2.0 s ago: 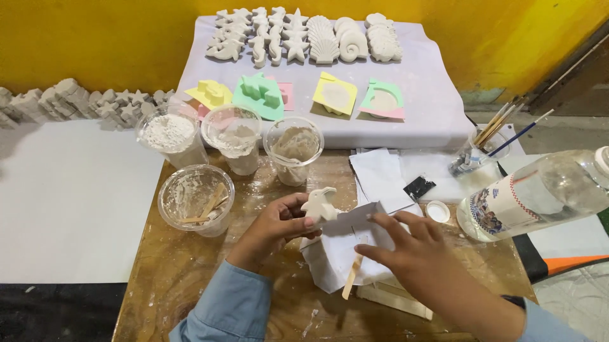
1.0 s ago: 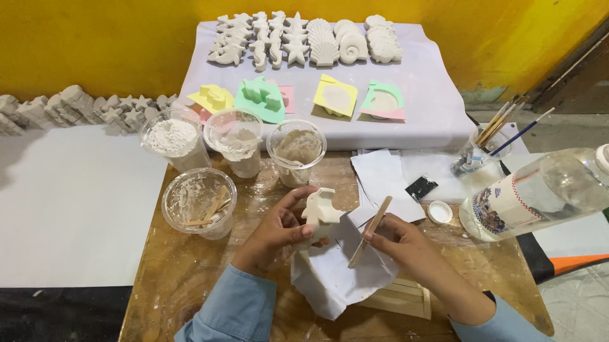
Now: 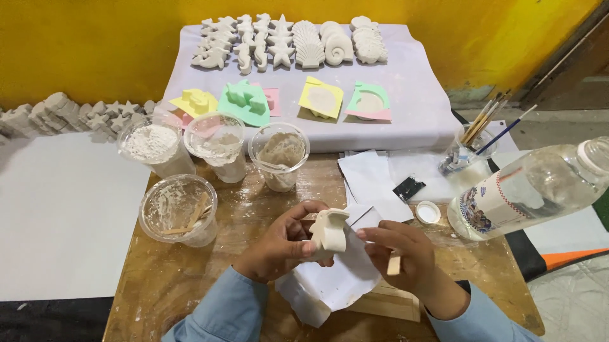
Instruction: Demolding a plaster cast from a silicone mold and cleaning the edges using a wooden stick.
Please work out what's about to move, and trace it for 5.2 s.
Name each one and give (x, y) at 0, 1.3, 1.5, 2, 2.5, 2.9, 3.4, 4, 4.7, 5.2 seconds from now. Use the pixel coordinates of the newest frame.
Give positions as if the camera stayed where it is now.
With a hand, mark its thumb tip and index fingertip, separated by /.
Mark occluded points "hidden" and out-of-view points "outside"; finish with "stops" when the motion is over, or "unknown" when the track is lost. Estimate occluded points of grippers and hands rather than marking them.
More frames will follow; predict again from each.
white plaster dolphin cast: (328, 234) (295, 202) (293, 202) (297, 206) (299, 205) (300, 206) (299, 207) (314, 211) (314, 221) (321, 226)
wooden craft stick: (394, 260) (369, 205) (373, 220) (382, 237) (414, 221) (346, 214) (369, 248) (353, 222) (371, 212) (376, 214)
folded white paper tray: (335, 274) (313, 243) (313, 243) (313, 243) (313, 243) (316, 246) (332, 270) stops
popsicle-stick mat: (387, 298) (387, 298) (387, 298) (386, 295) (403, 287) stops
left hand: (313, 248)/(330, 213) (284, 208)/(298, 182) (281, 206)/(295, 179) (283, 213)/(298, 182) (288, 214)/(298, 182) (289, 215)/(303, 183) (286, 217)/(298, 179) (307, 218)/(314, 186) (303, 230)/(316, 194) (311, 226)/(322, 196)
right hand: (367, 241)/(362, 236) (353, 213)/(353, 196) (380, 237)/(373, 217) (392, 263)/(386, 244) (397, 224)/(390, 208) (356, 229)/(343, 207) (413, 277)/(384, 246) (364, 255)/(359, 249) (381, 220)/(371, 213) (382, 226)/(376, 204)

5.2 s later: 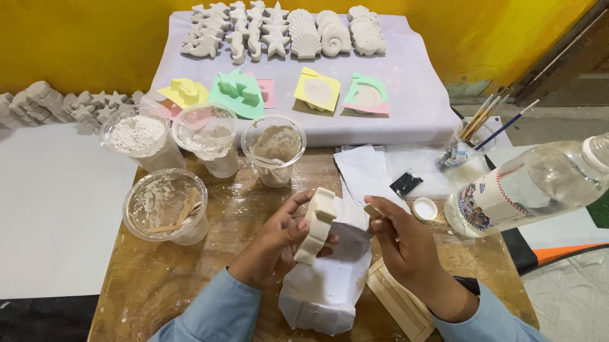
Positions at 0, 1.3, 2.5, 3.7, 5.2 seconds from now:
white plaster dolphin cast: (317, 224) (322, 236) (319, 235) stops
wooden craft stick: (373, 212) (353, 216) (350, 222) (347, 224) (330, 241)
left hand: (306, 225)/(318, 193) (309, 219)/(331, 210) (310, 218)/(326, 209) (311, 223)/(328, 210) (305, 215)/(322, 204)
right hand: (380, 224)/(374, 201) (369, 220)/(360, 211) (364, 226)/(357, 217) (365, 230)/(354, 224) (343, 250)/(340, 240)

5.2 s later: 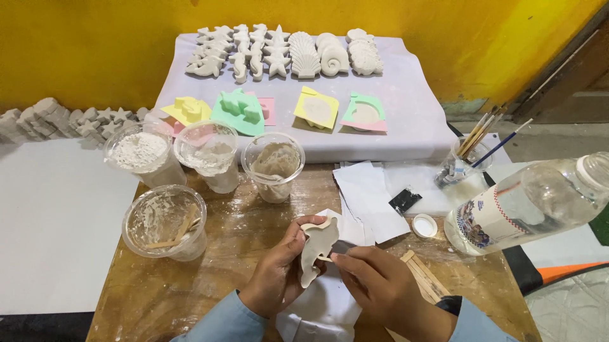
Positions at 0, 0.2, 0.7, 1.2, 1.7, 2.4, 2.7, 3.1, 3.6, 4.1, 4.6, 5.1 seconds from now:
white plaster dolphin cast: (318, 247) (317, 248) (318, 248) (318, 248) (315, 246) (312, 242) (319, 248) (329, 261) (329, 258) (338, 252) (341, 252) (343, 266)
wooden craft stick: (328, 258) (332, 253) (326, 265) (321, 274) (320, 273) (319, 275) (329, 267) (356, 238) (339, 251) (349, 241) (343, 256) (346, 248)
left hand: (303, 231)/(321, 220) (303, 230)/(322, 220) (304, 231)/(322, 221) (309, 236)/(322, 223) (300, 229)/(319, 219) (295, 231)/(312, 217) (302, 234)/(320, 222) (316, 247)/(334, 233) (316, 243)/(332, 230) (326, 252)/(333, 232) (333, 259)/(333, 241) (330, 260)/(344, 243)
right hand: (341, 267)/(338, 257) (345, 263)/(342, 253) (340, 272)/(337, 263) (336, 276)/(330, 270) (336, 279)/(331, 271) (334, 282)/(329, 273) (346, 275)/(338, 263) (368, 247)/(363, 237) (351, 262)/(350, 254) (361, 252)/(356, 243) (349, 264)/(348, 256) (364, 250)/(357, 244)

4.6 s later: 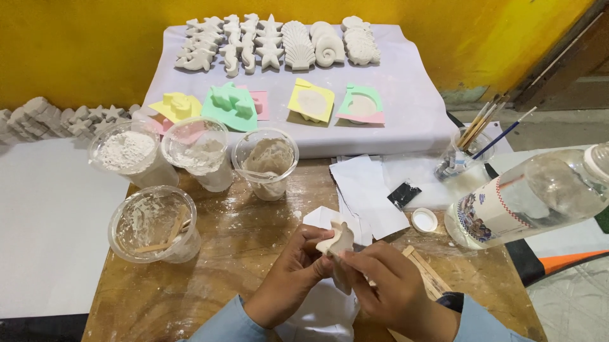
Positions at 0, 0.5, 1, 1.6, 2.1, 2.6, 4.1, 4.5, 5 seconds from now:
white plaster dolphin cast: (338, 251) (340, 265) (334, 259) (335, 254) (333, 253) (330, 247) (321, 242) stops
wooden craft stick: (340, 256) (342, 247) (334, 259) (327, 267) (324, 275) (322, 279) (332, 253) (325, 265) (330, 259)
left hand: (329, 259)/(330, 240) (326, 260)/(341, 241) (317, 246)/(340, 234) (313, 241)/(336, 227) (314, 241)/(336, 226) (308, 237)/(329, 220) (300, 232)/(319, 213) stops
right hand: (346, 264)/(344, 256) (361, 249)/(353, 244) (358, 257)/(345, 255) (344, 269)/(340, 264) (340, 272)/(335, 271) (339, 288)/(334, 274) (350, 258)/(343, 251) (344, 269)/(336, 263) (352, 262)/(341, 255)

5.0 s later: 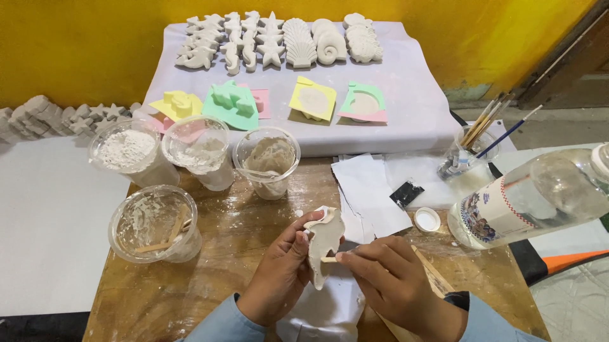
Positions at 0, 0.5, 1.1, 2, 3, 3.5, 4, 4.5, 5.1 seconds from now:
wooden craft stick: (332, 259) (328, 267) (325, 273) (349, 238) (343, 243) (347, 236) (346, 240) (357, 230) (341, 240)
right hand: (354, 263)/(343, 256) (344, 271)/(338, 264) (340, 279)/(334, 273) (362, 247)/(359, 239) (360, 248)/(353, 245) (361, 241)/(359, 237) (366, 240)/(359, 240) (372, 236)/(367, 231) (359, 248)/(351, 243)

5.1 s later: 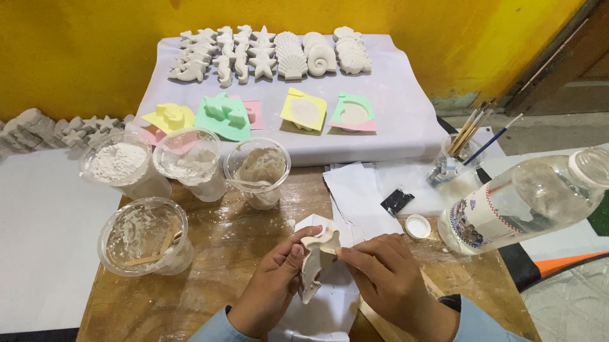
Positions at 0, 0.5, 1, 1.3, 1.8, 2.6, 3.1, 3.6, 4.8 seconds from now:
white plaster dolphin cast: (317, 259) (319, 261) (323, 261) (322, 259) (327, 261) (329, 264) (327, 260) (329, 263) (331, 272)
wooden craft stick: (332, 249) (339, 245) (344, 241) (339, 246) (347, 241) (339, 248) (332, 266) (335, 258) (334, 257)
left hand: (301, 245)/(320, 229) (302, 247)/(322, 233) (307, 251)/(325, 234) (306, 251)/(322, 228) (327, 276)/(310, 216) (332, 279)/(324, 226) (329, 276)/(323, 223) (328, 275)/(323, 225) (318, 269)/(330, 248)
right hand: (350, 256)/(342, 251) (354, 253)/(349, 247) (359, 249)/(353, 241) (356, 256)/(351, 247) (358, 245)/(352, 238) (351, 256)/(347, 254) (340, 273)/(339, 265) (347, 259)/(341, 254) (351, 257)/(343, 255)

